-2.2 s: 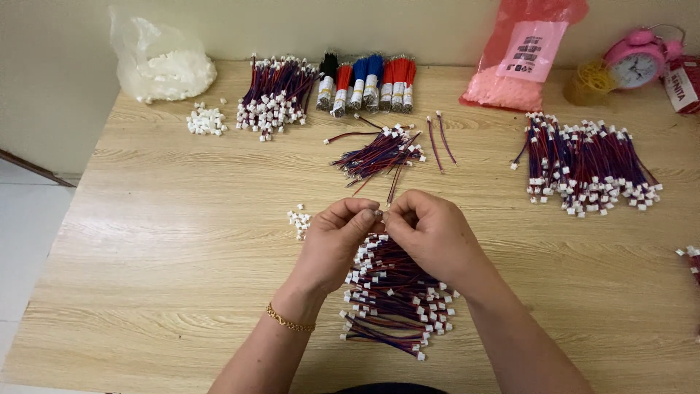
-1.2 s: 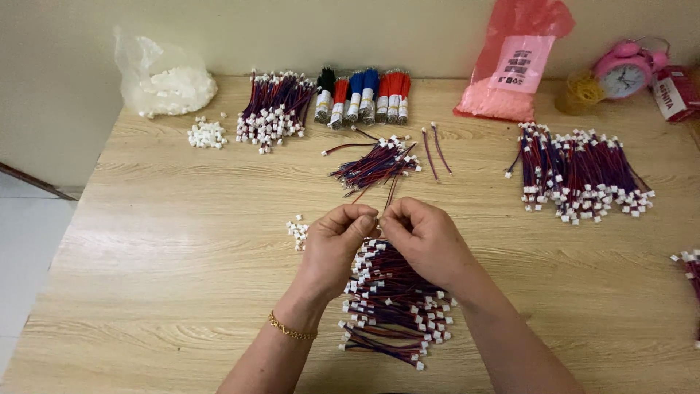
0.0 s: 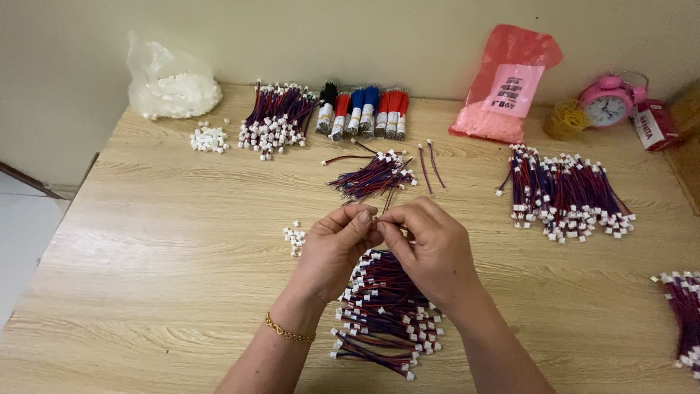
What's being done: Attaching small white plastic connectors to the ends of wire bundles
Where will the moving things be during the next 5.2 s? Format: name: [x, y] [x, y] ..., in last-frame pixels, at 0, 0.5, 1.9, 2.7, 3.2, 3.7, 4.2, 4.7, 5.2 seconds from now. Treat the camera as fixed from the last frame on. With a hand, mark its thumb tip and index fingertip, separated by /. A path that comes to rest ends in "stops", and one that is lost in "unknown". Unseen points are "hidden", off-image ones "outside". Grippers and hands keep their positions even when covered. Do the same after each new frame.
small white plastic connector: [373, 219] [374, 221] [378, 226] [378, 228] [383, 229] [372, 232] stops
red and blue wire pair: [388, 200] [388, 200] [388, 200] [388, 200] [388, 200] [388, 200] [388, 200] [395, 193] [410, 200]
left hand: [366, 214]/[373, 212] [365, 218]/[373, 214] [370, 220]/[378, 218] [370, 222]/[378, 220] [378, 226]/[383, 223] [359, 233]/[363, 228] [365, 244]/[366, 238] [383, 201]/[373, 201] [386, 219]/[384, 218]
right hand: [385, 220]/[382, 220] [390, 224]/[394, 229] [392, 222]/[395, 235] [389, 229]/[392, 230] [388, 233]/[393, 236] [403, 218]/[405, 216] [393, 221]/[396, 221] [416, 219]/[417, 218] [431, 187]/[426, 181]

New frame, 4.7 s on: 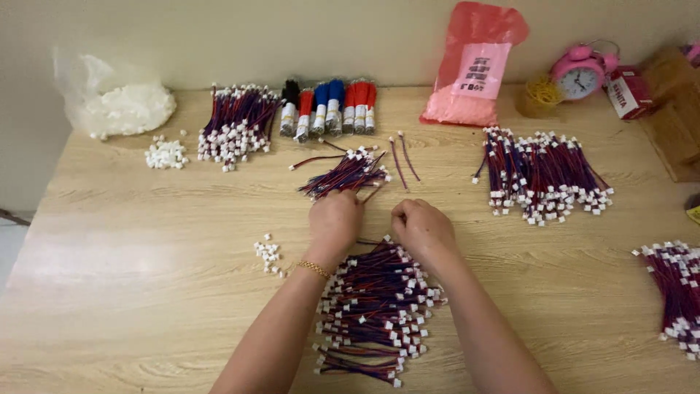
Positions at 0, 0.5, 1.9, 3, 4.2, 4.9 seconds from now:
red and blue wire pair: [369, 197] [376, 214] [350, 243] [338, 242] [340, 251] [354, 268]
left hand: [360, 204]/[349, 206] [357, 231]/[355, 231] [340, 243]/[345, 247] [329, 241]/[331, 246] [269, 239]/[266, 237] [335, 259]/[339, 247]
right hand: [393, 223]/[394, 221] [401, 193]/[397, 186] [348, 241]/[349, 231] [351, 237]/[349, 228] [344, 251]/[345, 255] [352, 263]/[358, 271]

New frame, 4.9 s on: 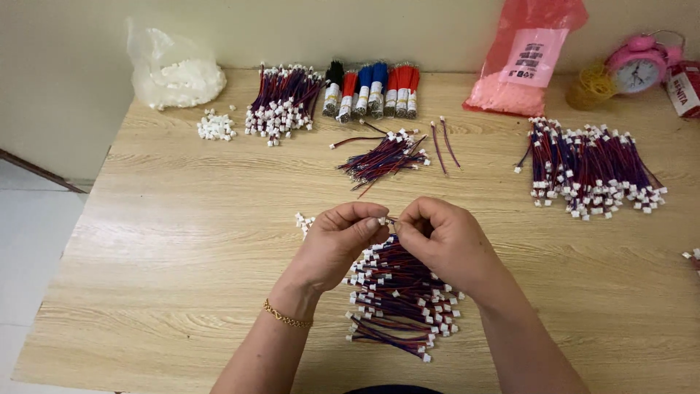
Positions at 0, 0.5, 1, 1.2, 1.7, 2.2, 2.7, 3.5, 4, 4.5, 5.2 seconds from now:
small white plastic connector: [382, 221] [381, 221] [384, 220] [384, 219] [386, 210] [384, 210] [387, 211] [391, 218] [389, 205] [389, 205] hidden
red and blue wire pair: hidden hidden hidden hidden hidden hidden hidden hidden [416, 145] [430, 149] [426, 187]
left hand: [377, 224]/[381, 213] [374, 223]/[380, 213] [377, 221]/[383, 212] [379, 219]/[385, 212] [382, 210]/[388, 203] [381, 208]/[386, 202] [382, 213]/[388, 206] [386, 216]/[390, 211] [378, 218]/[380, 210] [400, 158]/[394, 138] [407, 192]/[414, 194]
right hand: [397, 225]/[401, 234] [393, 227]/[399, 235] [393, 223]/[399, 232] [393, 221]/[401, 227] [393, 214]/[391, 218] [394, 215]/[398, 219] [402, 213]/[408, 223] [397, 218]/[404, 223] [424, 138]/[420, 128] [464, 131]/[457, 121] [444, 180]/[444, 171]

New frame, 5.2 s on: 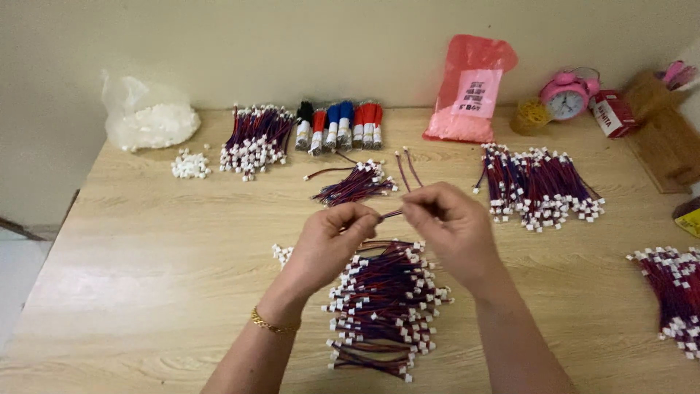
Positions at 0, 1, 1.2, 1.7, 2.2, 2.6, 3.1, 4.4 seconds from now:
red and blue wire pair: [390, 214] [360, 233] [356, 236] [354, 238] [359, 241] stops
left hand: [374, 220]/[380, 222] [331, 229]/[344, 233] [342, 234]/[345, 236] [344, 237]/[346, 238] [270, 251]/[271, 241] [268, 246]/[271, 240] [335, 236]/[344, 224] [346, 232]/[351, 229]
right hand: [405, 207]/[405, 200] [363, 237]/[364, 239] [358, 236]/[361, 240] [361, 240]/[357, 237] [359, 243]/[358, 246] [357, 243]/[356, 244] [357, 243]/[362, 248] [360, 236]/[356, 238]

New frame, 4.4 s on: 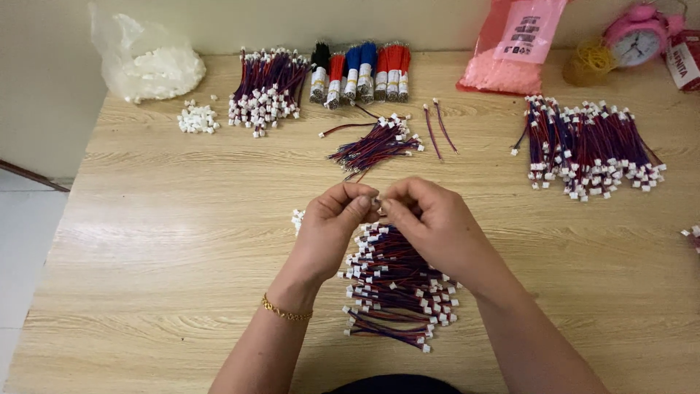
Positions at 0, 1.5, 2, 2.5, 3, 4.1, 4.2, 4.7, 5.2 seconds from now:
red and blue wire pair: hidden hidden [399, 147] [420, 117] [415, 155] [374, 190] [374, 188] [375, 189] [364, 224]
left hand: [369, 196]/[375, 192] [380, 207]/[385, 204] [368, 209]/[371, 199] [369, 164]/[371, 143] [408, 161]/[416, 157] [368, 192]/[372, 196] [364, 189]/[369, 185] [361, 190]/[364, 190] [354, 226]/[354, 228]
right hand: [387, 202]/[382, 205] [391, 215]/[398, 215] [419, 150]/[419, 140] [443, 117]/[445, 109] [418, 159]/[419, 166] [378, 190]/[382, 193] [375, 192]/[378, 195] [382, 192]/[385, 198] [370, 226]/[367, 223]

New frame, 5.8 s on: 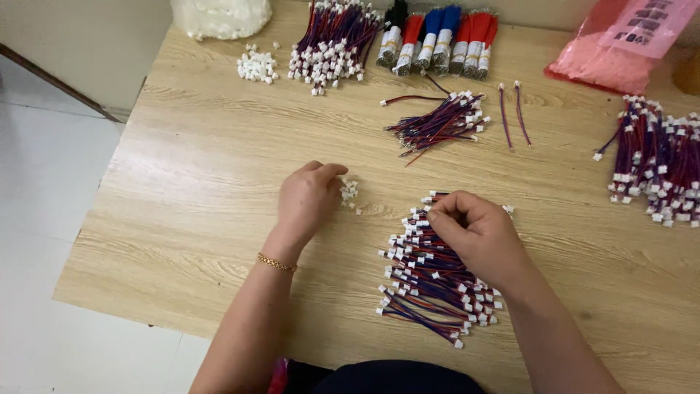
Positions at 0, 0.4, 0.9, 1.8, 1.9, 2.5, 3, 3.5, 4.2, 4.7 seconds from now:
red and blue wire pair: [435, 211] [438, 211] [464, 206] [453, 205] [454, 206] [453, 205] [449, 198] [455, 197] stops
small white plastic connector: hidden hidden [413, 185] [432, 201] [432, 201] [434, 198] [434, 195] [436, 189] stops
left hand: [338, 182]/[343, 173] [341, 182]/[342, 178] [420, 198]/[415, 172] [442, 212]/[435, 194] [440, 210]/[435, 193] [432, 205]/[437, 190] [431, 199]/[434, 189] [431, 192]/[438, 183] [435, 192]/[441, 181] [438, 191]/[441, 182]
right hand: [431, 214]/[429, 218] [434, 217]/[432, 219] [459, 212]/[459, 214] [458, 212]/[464, 217] [457, 211]/[462, 220] [459, 207]/[467, 218] [450, 196]/[457, 203] [465, 204]/[463, 208] [468, 193]/[476, 203] [464, 189]/[471, 202]

